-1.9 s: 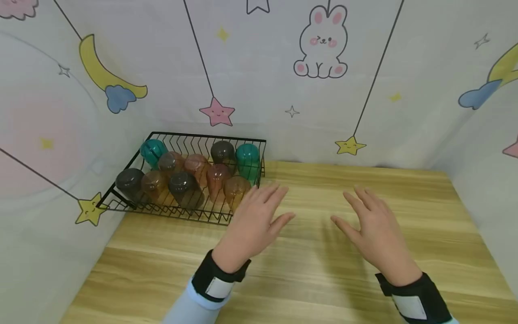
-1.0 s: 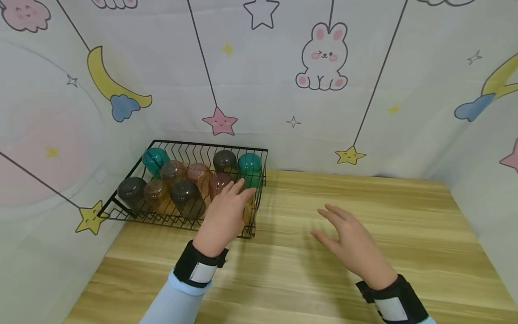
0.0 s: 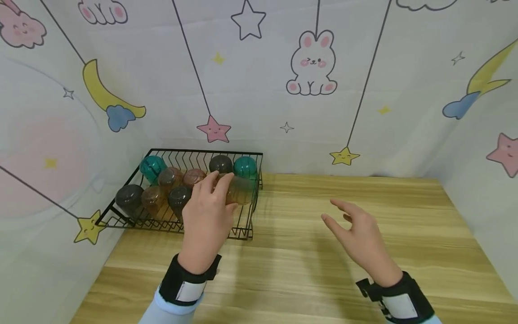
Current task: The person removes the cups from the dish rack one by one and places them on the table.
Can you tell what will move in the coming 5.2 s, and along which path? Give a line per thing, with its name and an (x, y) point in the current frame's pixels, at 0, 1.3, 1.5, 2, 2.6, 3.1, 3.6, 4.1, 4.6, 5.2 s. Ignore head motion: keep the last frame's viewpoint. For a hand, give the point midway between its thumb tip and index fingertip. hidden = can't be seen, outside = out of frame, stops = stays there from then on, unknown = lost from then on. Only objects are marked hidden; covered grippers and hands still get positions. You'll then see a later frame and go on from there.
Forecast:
amber translucent cup: (236, 191) (309, 197) (309, 198) (311, 200) (311, 203) (310, 207) (319, 204) (375, 190) (418, 194) (430, 188)
left hand: (231, 190) (290, 204) (292, 205) (299, 208) (303, 212) (304, 214) (298, 206) (281, 200) (278, 213) (276, 214)
right hand: (321, 207) (327, 199) (326, 197) (319, 195) (310, 198) (307, 201) (315, 198) (372, 185) (417, 188) (428, 184)

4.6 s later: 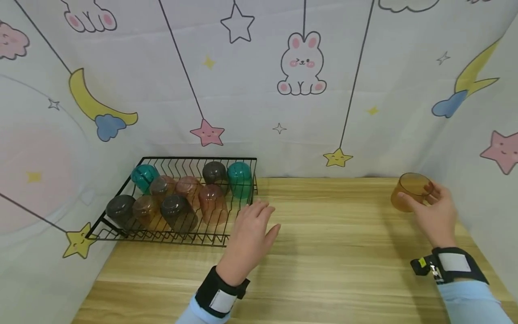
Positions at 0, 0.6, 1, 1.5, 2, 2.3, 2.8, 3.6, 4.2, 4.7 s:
amber translucent cup: (410, 193) (422, 186) stops
pink translucent cup: (213, 203) (213, 203) (213, 203) (213, 203) (214, 206) (215, 207) (216, 209) (215, 209) (215, 198) (245, 179)
left hand: (272, 217) (271, 219) (271, 219) (248, 201) (225, 191) (222, 192) (220, 195) (218, 204) (211, 193) (235, 185)
right hand: (410, 187) (420, 182) (419, 180) (426, 176) (368, 182) (323, 212) (311, 226) (309, 221) (314, 214) (323, 206)

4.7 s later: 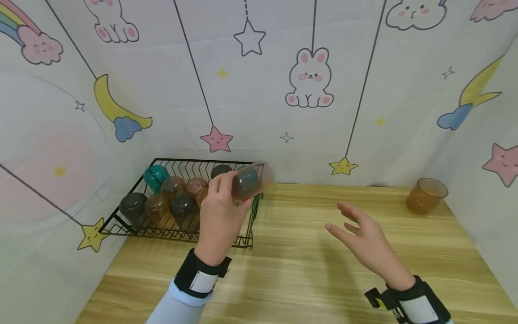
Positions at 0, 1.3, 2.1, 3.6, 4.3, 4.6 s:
pink translucent cup: (252, 181) (302, 201) (305, 204) (314, 209) (365, 196) (387, 196)
left hand: (241, 187) (291, 210) (301, 215) (300, 217) (297, 223) (294, 229)
right hand: (326, 212) (318, 203) (312, 200) (314, 202) (363, 189) (385, 189)

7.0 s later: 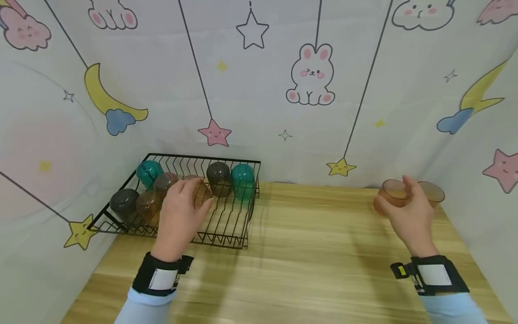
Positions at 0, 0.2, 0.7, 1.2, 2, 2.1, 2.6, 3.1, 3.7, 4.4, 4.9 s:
dark gray translucent cup: (183, 211) (183, 211) (184, 213) (185, 213) (185, 212) (188, 211) (222, 203) (261, 205) (291, 208) (297, 203) (299, 205)
left hand: (204, 191) (191, 191) (187, 198) (184, 203) (184, 204) (187, 203) (217, 199) (251, 204) (280, 210) (287, 205) (293, 209)
right hand: (384, 185) (359, 192) (319, 220) (311, 224) (313, 219) (314, 219) (317, 217) (318, 217) (315, 214) (308, 210) (310, 206)

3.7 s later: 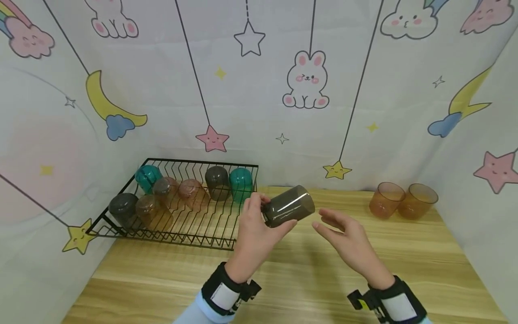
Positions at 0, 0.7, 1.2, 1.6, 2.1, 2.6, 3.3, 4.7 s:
dark gray translucent cup: (289, 206) (295, 204) (297, 205) (297, 207) (298, 209) (298, 209) (298, 209) (338, 197)
left hand: (278, 211) (285, 206) (290, 210) (293, 212) (295, 216) (297, 216) (297, 217) (279, 213)
right hand: (312, 215) (306, 211) (307, 208) (305, 204) (301, 204) (299, 204) (298, 205) (338, 192)

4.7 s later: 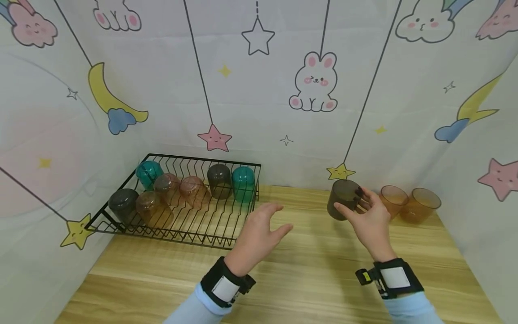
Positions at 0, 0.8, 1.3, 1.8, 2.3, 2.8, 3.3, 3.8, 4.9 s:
dark gray translucent cup: (344, 200) (358, 200) stops
left hand: (283, 215) (281, 219) (281, 221) (273, 216) (231, 193) (207, 176) (203, 180) (204, 181) (195, 185)
right hand: (343, 195) (356, 195) (357, 196) (358, 195) (360, 196) (340, 198) (303, 221) (296, 228) (298, 225)

